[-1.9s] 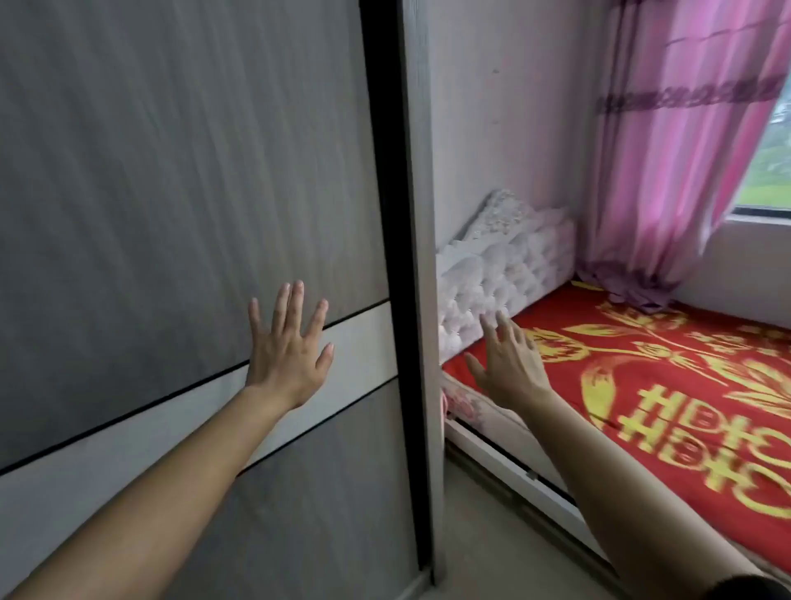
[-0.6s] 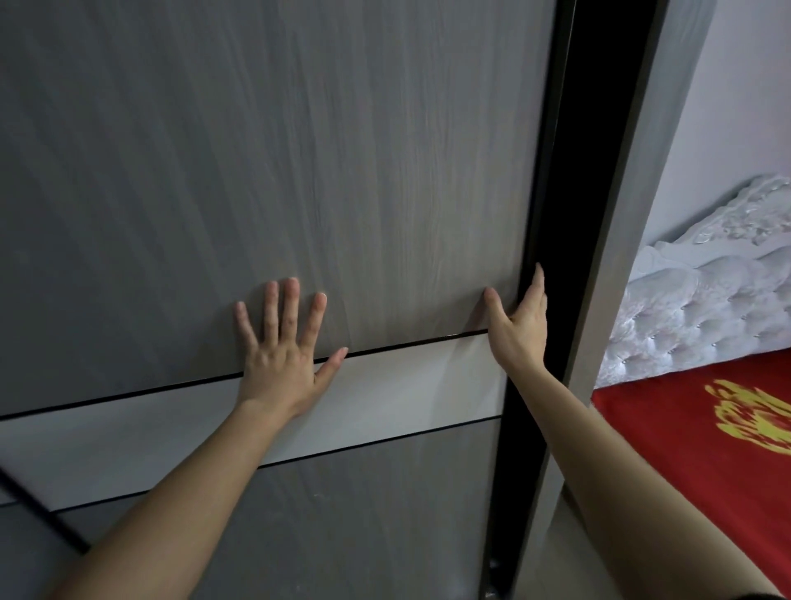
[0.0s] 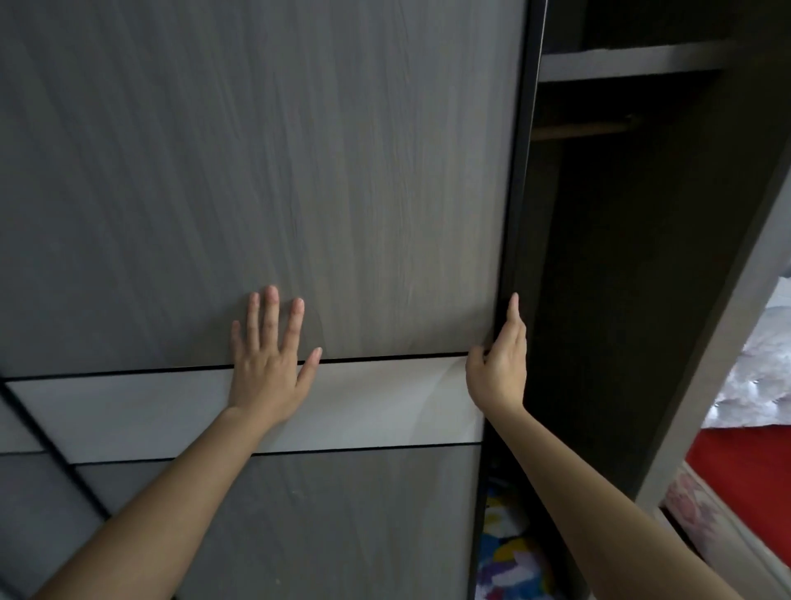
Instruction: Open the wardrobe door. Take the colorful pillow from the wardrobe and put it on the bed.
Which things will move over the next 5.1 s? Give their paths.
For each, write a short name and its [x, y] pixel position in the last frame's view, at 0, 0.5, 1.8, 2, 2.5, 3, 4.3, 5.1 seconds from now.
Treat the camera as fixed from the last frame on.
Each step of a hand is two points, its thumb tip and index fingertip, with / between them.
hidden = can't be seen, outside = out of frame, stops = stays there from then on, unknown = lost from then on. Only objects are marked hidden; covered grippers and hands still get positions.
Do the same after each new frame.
grey sliding wardrobe door: [260, 272] [118, 276] outside outside outside hidden hidden hidden
colorful feather-print pillow: [509, 550] [509, 550] [509, 550] [509, 550] [509, 550] [509, 550] [440, 497] [464, 514]
left hand: [316, 352]/[292, 303] [246, 352]/[223, 305] [209, 402]/[210, 360] [308, 441]/[314, 399] [419, 416]/[414, 388] [426, 477]/[418, 460] [417, 558]/[417, 521] [427, 547]/[436, 532]
right hand: [482, 347]/[517, 294] [378, 369]/[384, 298] [300, 408]/[295, 359] [408, 456]/[407, 409] [500, 429]/[506, 396] [477, 483]/[482, 460] [471, 539]/[461, 517] [498, 565]/[490, 542]

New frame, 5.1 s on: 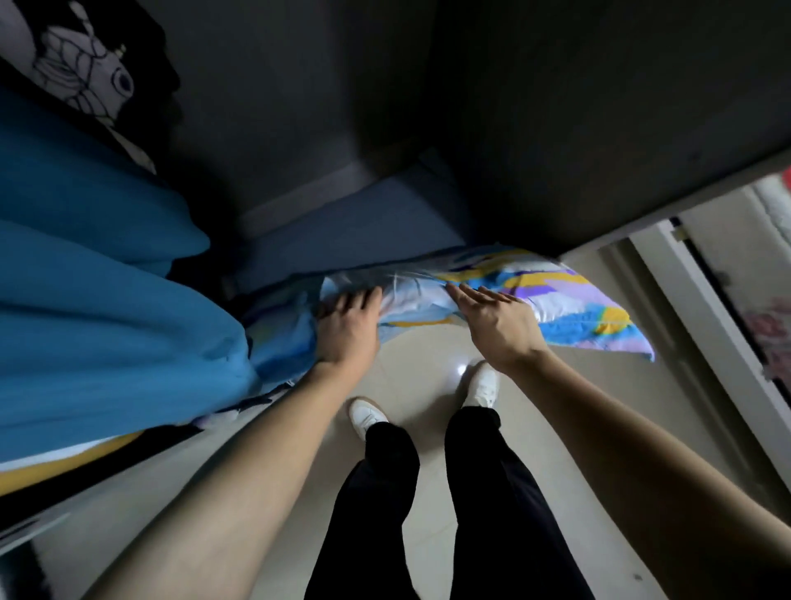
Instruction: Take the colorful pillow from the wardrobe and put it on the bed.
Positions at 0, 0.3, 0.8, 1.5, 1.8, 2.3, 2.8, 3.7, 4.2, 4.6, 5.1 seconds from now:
colorful feather-print pillow: [426, 294] [445, 333] [630, 462] outside outside outside outside outside outside outside outside
left hand: [365, 329]/[371, 302] [378, 385]/[388, 358] [644, 512]/[651, 480] outside unknown
right hand: [477, 314]/[455, 284] [508, 353]/[487, 323] outside/[776, 499] outside unknown

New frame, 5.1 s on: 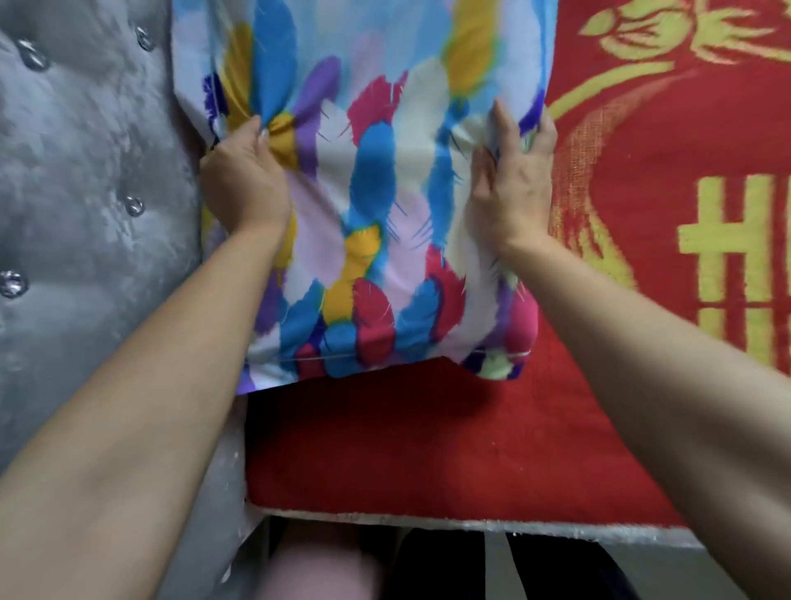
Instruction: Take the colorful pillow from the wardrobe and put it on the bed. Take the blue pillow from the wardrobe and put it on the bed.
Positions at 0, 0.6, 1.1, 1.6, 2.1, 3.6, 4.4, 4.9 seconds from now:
colorful feather-print pillow: [377, 111] [376, 171] [378, 185] [373, 193] stops
left hand: [251, 130]/[244, 108] [341, 277]/[311, 250] [339, 308]/[312, 281] [330, 311]/[294, 274] unknown
right hand: [484, 149]/[501, 103] [419, 276]/[453, 227] [430, 298]/[460, 255] [438, 299]/[463, 240] unknown

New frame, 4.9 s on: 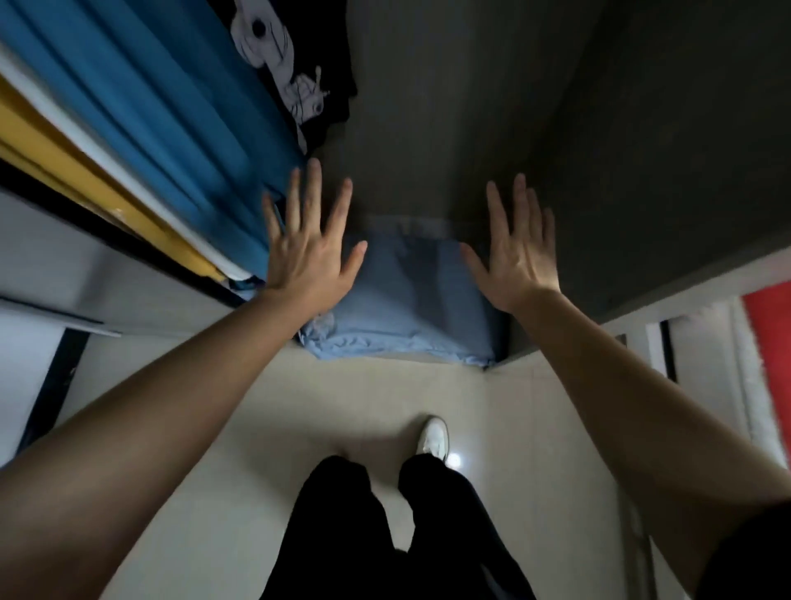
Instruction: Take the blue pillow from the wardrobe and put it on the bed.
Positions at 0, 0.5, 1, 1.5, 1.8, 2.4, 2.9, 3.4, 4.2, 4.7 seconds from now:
plain blue pillow: [402, 297] [402, 297] [402, 297] [401, 282] [393, 285] [400, 362] [486, 523] outside outside outside
left hand: [365, 240]/[343, 178] [377, 300]/[369, 268] [386, 349]/[387, 312] [373, 313]/[378, 312] [349, 290]/[363, 279] [365, 356]/[393, 318] [464, 480]/[488, 478] outside outside outside
right hand: [465, 243]/[498, 184] [411, 303]/[432, 274] [413, 353]/[423, 314] [410, 348]/[422, 305] [412, 307]/[407, 290] [412, 370]/[416, 355] outside/[546, 567] outside outside outside

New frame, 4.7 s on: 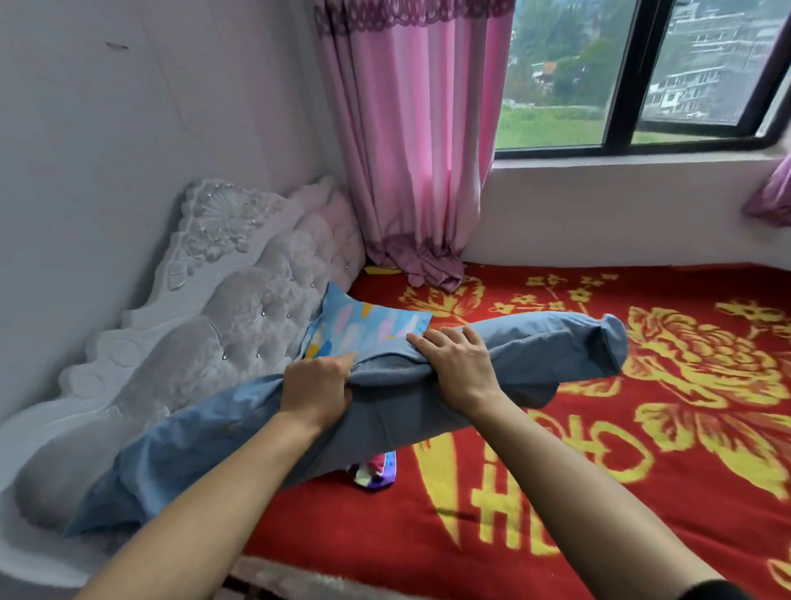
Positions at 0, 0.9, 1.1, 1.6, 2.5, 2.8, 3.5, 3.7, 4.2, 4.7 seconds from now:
plain blue pillow: [377, 402] [357, 313] [362, 316] [357, 355] [346, 352] [350, 352] [350, 353] [344, 340] [338, 348] [338, 348]
left hand: [339, 391]/[347, 371] [340, 294]/[335, 300] [332, 291]/[329, 292] [323, 372]/[308, 367] [303, 358]/[296, 357] [303, 363]/[289, 357] [299, 361]/[284, 367] [288, 339]/[283, 350] [318, 379]/[307, 366] [310, 400]/[302, 386]
right hand: [433, 365]/[415, 342] [388, 283]/[425, 274] [413, 328]/[431, 352] [354, 389]/[382, 381] [347, 366]/[384, 353] [356, 370]/[388, 360] [362, 371]/[397, 365] [357, 360]/[390, 352] [341, 383]/[361, 367] [344, 409]/[361, 391]

